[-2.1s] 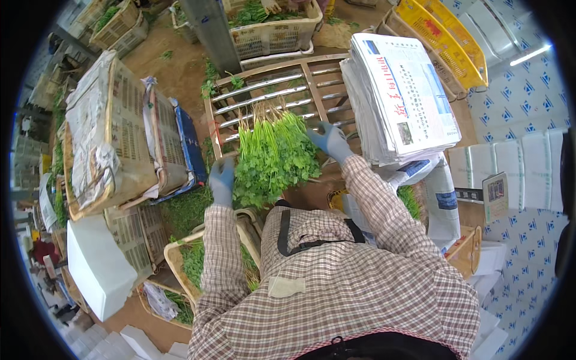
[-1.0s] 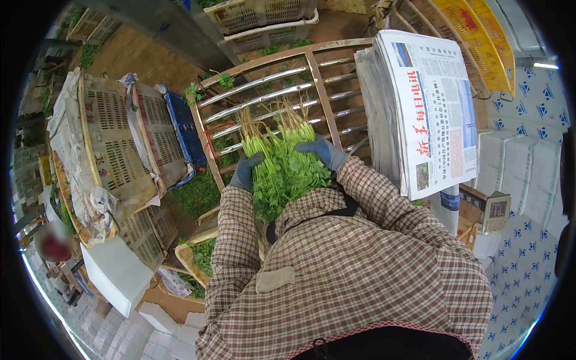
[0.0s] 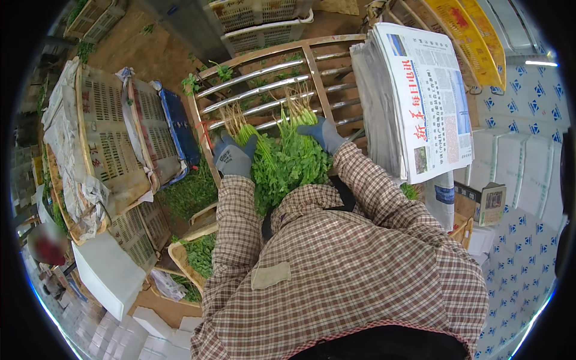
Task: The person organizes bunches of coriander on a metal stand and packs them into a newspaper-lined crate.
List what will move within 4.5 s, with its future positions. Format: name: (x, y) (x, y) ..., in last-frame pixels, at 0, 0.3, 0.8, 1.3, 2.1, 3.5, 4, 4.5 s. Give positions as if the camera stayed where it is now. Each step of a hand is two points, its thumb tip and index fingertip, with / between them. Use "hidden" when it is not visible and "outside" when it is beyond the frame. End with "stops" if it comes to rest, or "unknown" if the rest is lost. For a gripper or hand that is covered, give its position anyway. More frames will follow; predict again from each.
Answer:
bunch of coriander: (297, 151) (301, 148) (299, 149) (299, 147) (306, 145) (305, 153) (290, 163) (291, 164)
bunch of coriander: (252, 151) (238, 143) stops
left hand: (249, 136)/(227, 132) (283, 126)/(272, 124) (286, 119)/(279, 121) (289, 122)/(286, 125) (297, 121)/(295, 123) (219, 81)/(187, 74) (275, 124)/(279, 124) (272, 133)/(273, 130)
right hand: (298, 129)/(304, 120) (299, 127)/(304, 121) (299, 129)/(302, 126) (296, 123)/(295, 120) (311, 122)/(303, 118) (304, 139)/(311, 122) (289, 170)/(282, 152) (292, 172)/(286, 150)

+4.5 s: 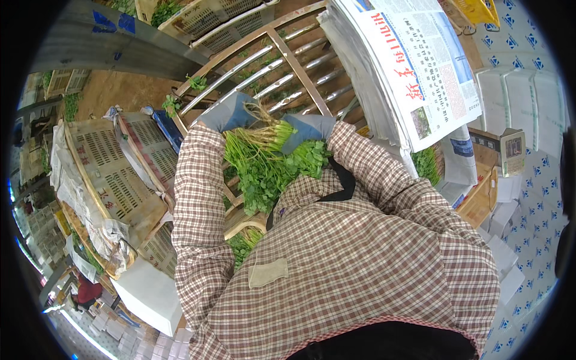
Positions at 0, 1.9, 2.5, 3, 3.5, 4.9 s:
bunch of coriander: (284, 144) (290, 138) (294, 136) (297, 135) (299, 135) (359, 132)
bunch of coriander: (252, 173) (252, 173) (252, 173) (252, 173) (252, 173) (269, 141)
left hand: (256, 120)/(257, 116) (278, 116)/(269, 122) (285, 117)/(267, 119) (288, 120)/(268, 118) (284, 116)/(269, 118) (243, 115)/(249, 107)
right hand: (287, 151)/(277, 131) (283, 110)/(286, 106) (285, 112)/(285, 109) (291, 111)/(295, 102) (290, 112)/(296, 101) (343, 106)/(347, 101)

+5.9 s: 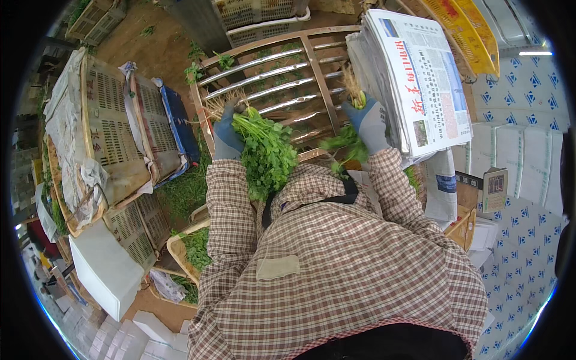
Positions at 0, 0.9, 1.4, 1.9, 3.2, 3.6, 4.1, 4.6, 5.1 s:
bunch of coriander: (353, 128) (297, 132) (293, 132) (295, 133) (296, 130) (292, 131) (306, 124) (330, 118) (310, 123)
small handful of coriander sprigs: hidden hidden hidden hidden hidden hidden (189, 139) (168, 210) (206, 145)
left hand: (234, 102)/(243, 99) (274, 116)/(272, 101) (262, 109)/(265, 102) (276, 111)/(274, 105) (280, 110)/(277, 105) (275, 108)/(274, 102) (158, 138)/(155, 131) (157, 189)/(160, 191) (192, 124)/(207, 118)
right hand: (344, 101)/(345, 100) (292, 105)/(300, 101) (290, 107)/(298, 101) (291, 106)/(290, 102) (295, 102)/(290, 99) (290, 102)/(288, 100) (326, 88)/(320, 88) (345, 82)/(335, 81) (301, 97)/(303, 80)

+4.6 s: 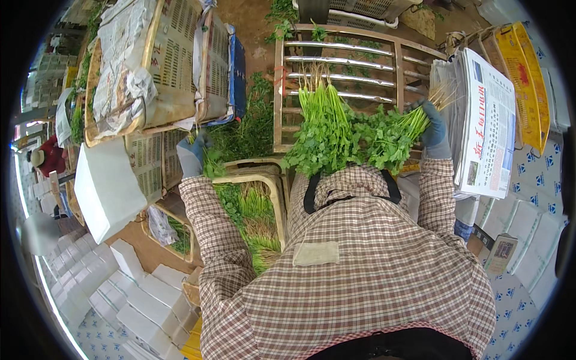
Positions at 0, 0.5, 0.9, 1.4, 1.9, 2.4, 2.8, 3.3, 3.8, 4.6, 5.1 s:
bunch of coriander: (402, 130) (398, 126) (420, 134) (409, 134) (412, 141) (412, 129) (393, 124) (381, 128) (389, 130) (396, 135) (367, 121)
small handful of coriander sprigs: (207, 155) (299, 103) (187, 137) (195, 147) (203, 140) (236, 79) (256, 60) (329, 77) (322, 79) (287, 77) hidden
left hand: (204, 129)/(206, 132) (294, 76)/(310, 78) (185, 117)/(180, 116) (173, 123)/(178, 118) (173, 121)/(176, 121) (202, 58)/(212, 47) (206, 28)/(234, 10) (367, 93)/(366, 94) (356, 100)/(352, 89) (299, 92)/(288, 95) (299, 78)/(285, 75)
right hand: (427, 105)/(419, 100) (401, 101)/(403, 88) (421, 111)/(424, 102) (412, 110)/(414, 104) (413, 115)/(413, 110) (409, 106)/(408, 98) (387, 96)/(390, 85) (382, 99)/(376, 84) (387, 100)/(386, 98) (391, 106)/(395, 105) (350, 99)/(361, 93)

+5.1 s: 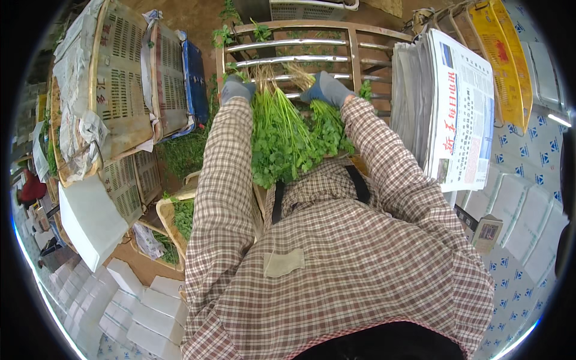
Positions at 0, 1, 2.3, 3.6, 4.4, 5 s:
bunch of coriander: (324, 115) (299, 132) (310, 142) (315, 138) (310, 133) (310, 133)
left hand: (250, 82)/(237, 81) (286, 105)/(266, 110) (284, 107)/(269, 113) (295, 111)/(286, 102) (293, 101)/(285, 102) (291, 98)/(289, 103)
right hand: (302, 96)/(315, 87) (289, 110)/(306, 102) (327, 115)/(320, 116) (311, 139)/(319, 113) (292, 148)/(290, 124) (299, 136)/(298, 111)

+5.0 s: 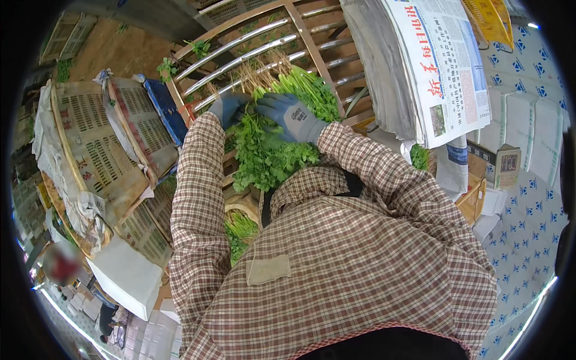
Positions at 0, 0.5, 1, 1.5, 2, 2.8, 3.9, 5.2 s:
left hand: (249, 98)/(250, 104) (245, 95)/(249, 100) (110, 87)/(112, 90) (256, 133)/(245, 130) (237, 117)/(232, 123) (257, 109)/(235, 114) (264, 122)/(255, 126) (247, 114)/(255, 120)
right hand: (271, 132)/(259, 108) (263, 130)/(254, 110) (258, 138)/(249, 117) (262, 127)/(262, 118) (262, 109)/(275, 106) (304, 85)/(323, 69) (297, 104)/(295, 96) (285, 106)/(283, 101)

